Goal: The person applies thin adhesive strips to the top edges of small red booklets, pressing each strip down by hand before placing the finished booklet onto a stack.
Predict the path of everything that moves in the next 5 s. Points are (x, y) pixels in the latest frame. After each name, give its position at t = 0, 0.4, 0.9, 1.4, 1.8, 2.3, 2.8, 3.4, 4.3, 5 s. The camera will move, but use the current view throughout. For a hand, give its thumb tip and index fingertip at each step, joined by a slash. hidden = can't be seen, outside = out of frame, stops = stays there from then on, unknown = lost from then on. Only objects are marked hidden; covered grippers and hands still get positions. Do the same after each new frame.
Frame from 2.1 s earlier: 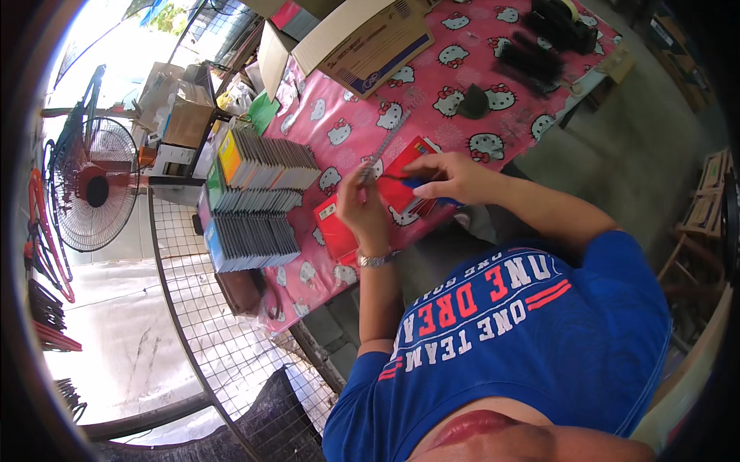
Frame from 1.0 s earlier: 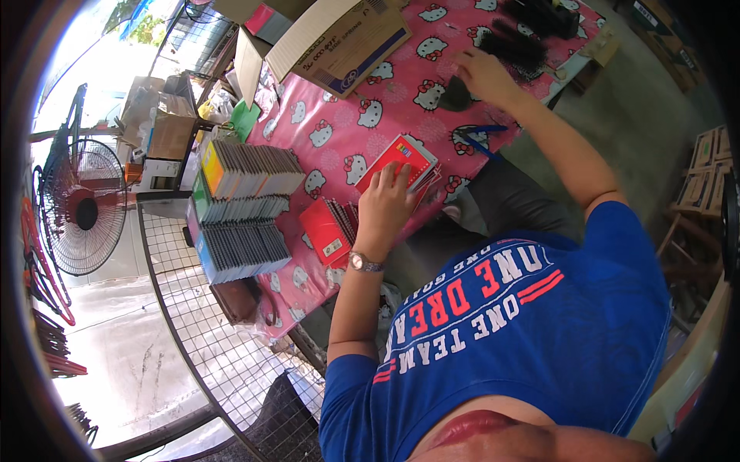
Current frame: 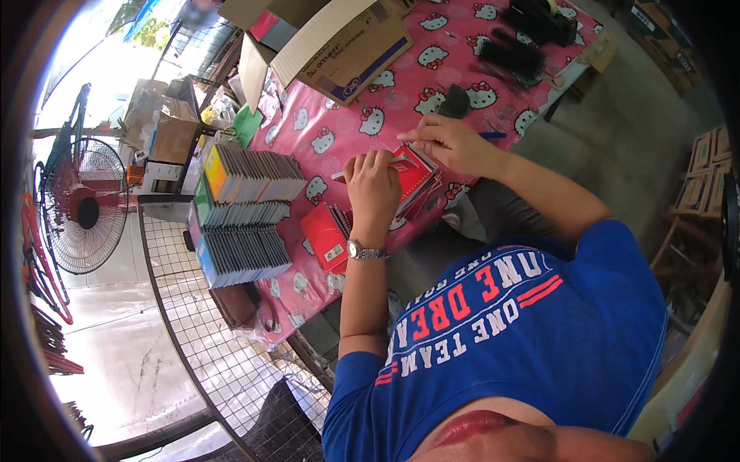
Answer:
dark green pad: (454, 102) (454, 102) (454, 102) (454, 102) (454, 102) (454, 102) (454, 102) (454, 102) (413, 135) (390, 143)
black spiral coil: (419, 147) (412, 153) (409, 158) (408, 160) (408, 156) (409, 157) (408, 161) (406, 160) (401, 160) (392, 162)
left hand: (389, 166)/(389, 155) (396, 166)/(392, 155) (401, 164)/(399, 155) (405, 171)/(400, 158) (401, 164)/(395, 155) (399, 165)/(396, 156) (400, 168)/(396, 158) (404, 173)/(398, 161) (388, 175)/(372, 161) (383, 172)/(366, 162)
right hand: (418, 140)/(402, 129) (424, 151)/(411, 148) (430, 150)/(414, 150) (427, 166)/(408, 154) (425, 151)/(407, 150) (424, 155)/(409, 151) (426, 160)/(412, 153) (413, 165)/(402, 149) (424, 134)/(392, 143) (397, 153)/(375, 154)

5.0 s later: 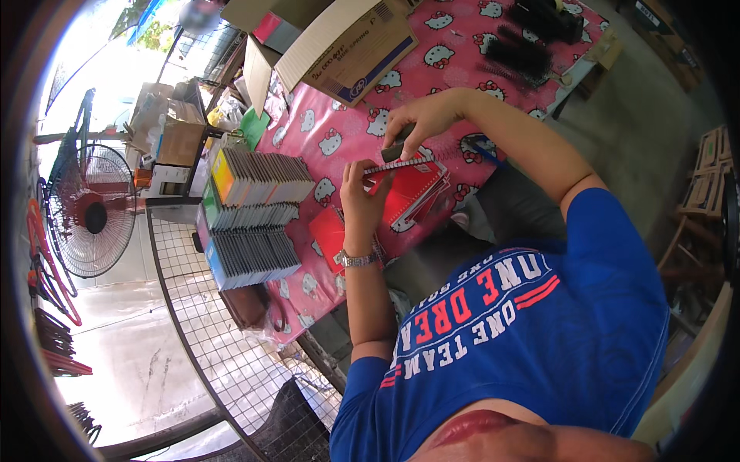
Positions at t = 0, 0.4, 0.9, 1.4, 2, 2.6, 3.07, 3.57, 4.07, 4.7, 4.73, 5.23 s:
blue-handled pliers: (481, 149) (481, 149) (424, 193) (424, 160) (479, 149) stops
dark green pad: (397, 146) (454, 108) (457, 105) (457, 105) (457, 105) (457, 105) (457, 105) (457, 105) (447, 109) (407, 152) (410, 146) (387, 147)
red booklet: (399, 181) (398, 175) (396, 154) (340, 186) (328, 240) stops
red booklet: hidden hidden (398, 192) (398, 192) (398, 192) (404, 175) (403, 182) (406, 185) (398, 190) stops
black spiral coil: (399, 165) (392, 155) (392, 142) (323, 187) hidden hidden hidden hidden hidden hidden hidden hidden
black spiral coil: hidden hidden hidden hidden hidden hidden (419, 159) (417, 164) (409, 174) (401, 170) (400, 171) (394, 173)
left hand: (390, 174)/(373, 164) (379, 169)/(369, 165) (380, 175)/(372, 168) (329, 217)/(323, 211) (378, 213)/(365, 202) (394, 167)/(386, 158) (407, 175)/(400, 167) (416, 177)/(408, 162) (413, 179)/(401, 167) (388, 184)/(374, 171) (386, 185)/(373, 173) (382, 185)/(368, 174)
right hand: (404, 156)/(382, 156) (459, 126)/(451, 98) (427, 200)/(411, 164) (427, 174)/(415, 150) (504, 77)/(502, 67) (425, 175)/(415, 146) (433, 155)/(420, 152) (430, 166)/(418, 150) (449, 114)/(444, 94) (426, 145)/(396, 152) (425, 150)/(399, 152) (410, 156)/(390, 153)

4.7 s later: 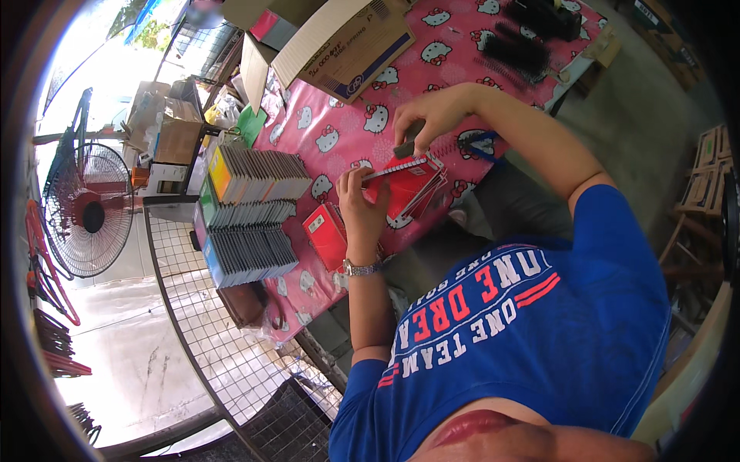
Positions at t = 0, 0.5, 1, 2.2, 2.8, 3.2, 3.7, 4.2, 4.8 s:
blue-handled pliers: (475, 144) (475, 144) (475, 144) (459, 138) (475, 142) stops
dark green pad: (408, 143) (385, 145) (437, 100) (455, 97) (455, 97) (455, 97) (455, 97) (455, 97) (450, 101)
red booklet: (399, 184) (396, 187) (399, 179) (314, 241) (321, 240) stops
red booklet: hidden (411, 154) (411, 154) (411, 154) (407, 173) (396, 183) (401, 180) (407, 175) (399, 178)
black spiral coil: (398, 169) (392, 171) (392, 162) (315, 220) hidden hidden hidden hidden hidden
black spiral coil: hidden hidden hidden hidden hidden (480, 78) (413, 161) (418, 158) (413, 164)
left hand: (385, 183)/(371, 171) (380, 183)/(367, 172) (378, 179)/(366, 171) (297, 221)/(293, 207) (410, 194)/(406, 180) (396, 187)/(397, 170) (405, 172)/(394, 164) (413, 169)/(403, 157) (413, 180)/(409, 171)
right hand: (423, 148)/(397, 150) (408, 154)/(388, 151) (439, 121)/(428, 99) (462, 150)/(459, 127) (496, 64)/(496, 61) (443, 102)/(436, 98) (422, 156)/(408, 154) (429, 162)/(402, 143) (446, 109)/(449, 86)

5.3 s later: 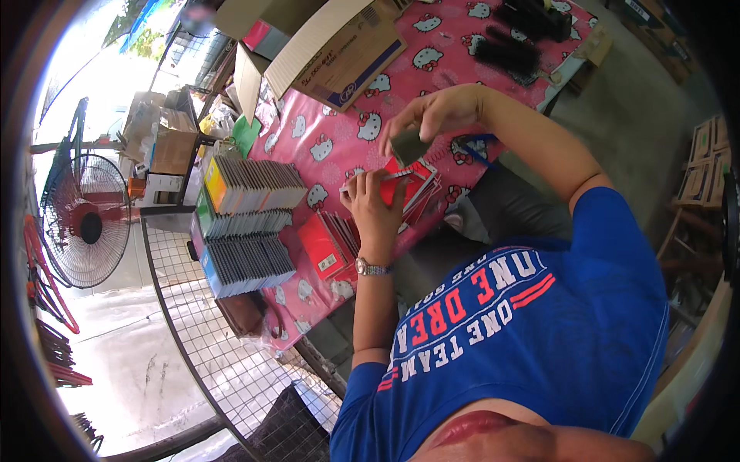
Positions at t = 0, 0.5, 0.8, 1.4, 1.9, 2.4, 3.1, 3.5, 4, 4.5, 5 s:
blue-handled pliers: (472, 147) (472, 147) (472, 147) (472, 147) (395, 207) (414, 174) (463, 154) stops
dark green pad: (409, 144) (389, 153) (370, 154) (426, 112) (425, 109) (425, 109) (425, 109) (425, 109) (425, 109) (425, 109) (412, 109)
red booklet: (393, 189) (387, 193) (387, 194) (393, 182) (387, 166) (334, 197) (319, 245) stops
black spiral coil: (401, 173) (385, 178) (382, 179) (378, 169) (373, 159) (315, 202) hidden hidden hidden hidden hidden
black spiral coil: hidden hidden hidden hidden hidden hidden hidden hidden (404, 161) (406, 169) (399, 178)
left hand: (402, 182)/(385, 170) (369, 193)/(357, 181) (371, 191)/(356, 179) (361, 188)/(353, 183) (366, 193)/(362, 186) (328, 231)/(319, 225) (412, 195)/(404, 180) (384, 195)/(383, 180) (391, 175)/(380, 171) (401, 178)/(394, 166) (392, 183)/(381, 175)
right hand: (422, 148)/(392, 153) (398, 167)/(376, 165) (382, 163)/(363, 164) (441, 138)/(429, 107) (413, 211)/(390, 181) (418, 183)/(406, 164) (462, 89)/(466, 79) (429, 143)/(413, 134) (416, 159)/(403, 157) (408, 166)/(397, 154) (413, 124)/(416, 105)

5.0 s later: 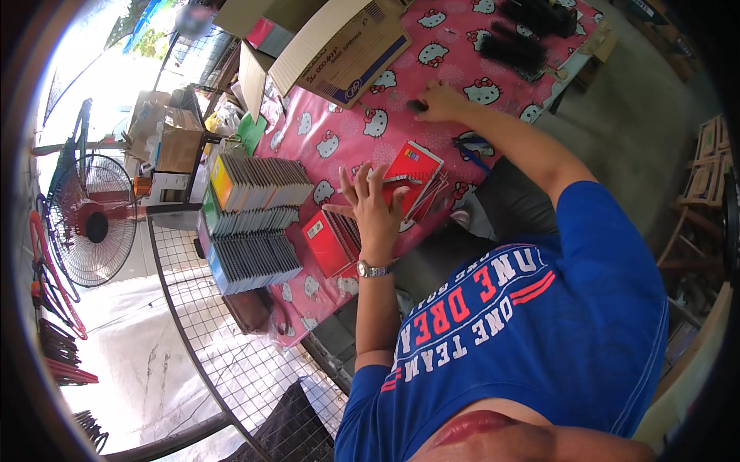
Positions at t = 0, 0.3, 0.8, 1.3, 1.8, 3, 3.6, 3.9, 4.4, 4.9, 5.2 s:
blue-handled pliers: (472, 148) (472, 148) (472, 148) (472, 148) (472, 148) (376, 213) (382, 224) (400, 214) (481, 139) stops
dark green pad: (416, 107) (419, 146) (415, 154) (392, 152) (381, 155) (441, 102) stops
red booklet: (390, 196) (399, 187) (400, 189) (397, 187) (399, 183) (393, 169) (391, 166) (361, 177) (332, 233) (324, 253) (324, 253)
red booklet: (415, 165) (415, 165) (415, 165) (415, 165) (415, 165) (415, 165) (415, 165) (415, 165) (415, 165) (408, 180) (406, 184)
black spiral coil: (404, 178) (411, 173) (407, 176) (396, 171) (397, 168) (383, 159) (381, 159) (363, 165) hidden hidden hidden
left hand: (397, 183)/(385, 175) (414, 182)/(395, 169) (416, 181)/(394, 167) (386, 185)/(369, 171) (382, 181)/(368, 174) (371, 194)/(366, 188) (374, 196)/(372, 190) (354, 203)/(344, 197) (333, 206)/(322, 199) (410, 195)/(411, 182) (396, 177)/(391, 166)
right hand: (417, 123)/(420, 104) (432, 165)/(410, 163) (432, 164)/(404, 164) (408, 164)/(383, 163) (394, 163)/(375, 169) (405, 213)/(389, 189) (409, 218)/(394, 195) (413, 202)/(402, 193) (483, 79)/(485, 71) (465, 93)/(452, 85) (420, 154)/(408, 150)

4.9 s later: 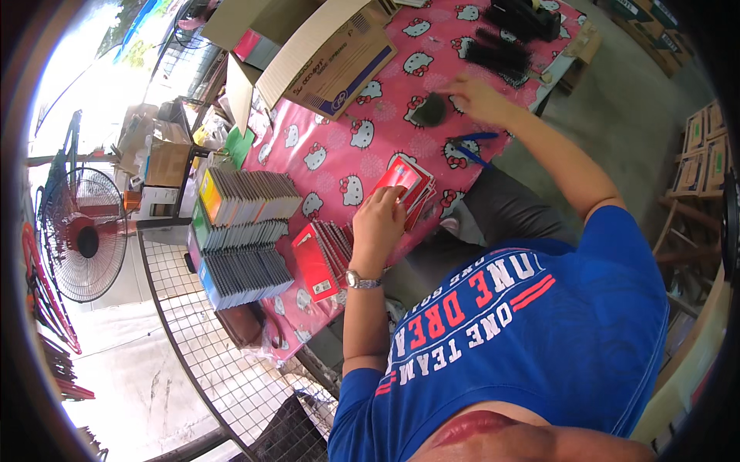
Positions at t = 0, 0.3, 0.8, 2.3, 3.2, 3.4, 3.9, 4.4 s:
blue-handled pliers: (468, 146) (468, 146) (468, 146) (468, 146) (468, 146) (468, 146) (418, 181) (375, 212)
dark green pad: (430, 110) (430, 110) (430, 110) (408, 156) (372, 161) (371, 161) (443, 121) (439, 118)
red booklet: (397, 187) (395, 190) (394, 189) (395, 195) (390, 191) (389, 191) (388, 178) (375, 167)
black spiral coil: hidden (409, 153) (401, 168) (404, 180) (396, 172) (396, 172) (377, 164) (372, 153)
left hand: (399, 204)/(399, 190) (385, 186)/(379, 175) (392, 177)/(380, 172) (408, 186)/(387, 175) (374, 189)/(364, 178) (376, 187)/(364, 179) (363, 188)/(359, 183) (365, 199)/(358, 192)
right hand: (452, 101)/(439, 93) (408, 162)/(396, 158) (413, 166)/(404, 165) (418, 169)/(396, 168) (384, 162)/(365, 166) (387, 167)/(371, 168) (452, 144)/(448, 108) (407, 214)/(382, 183)

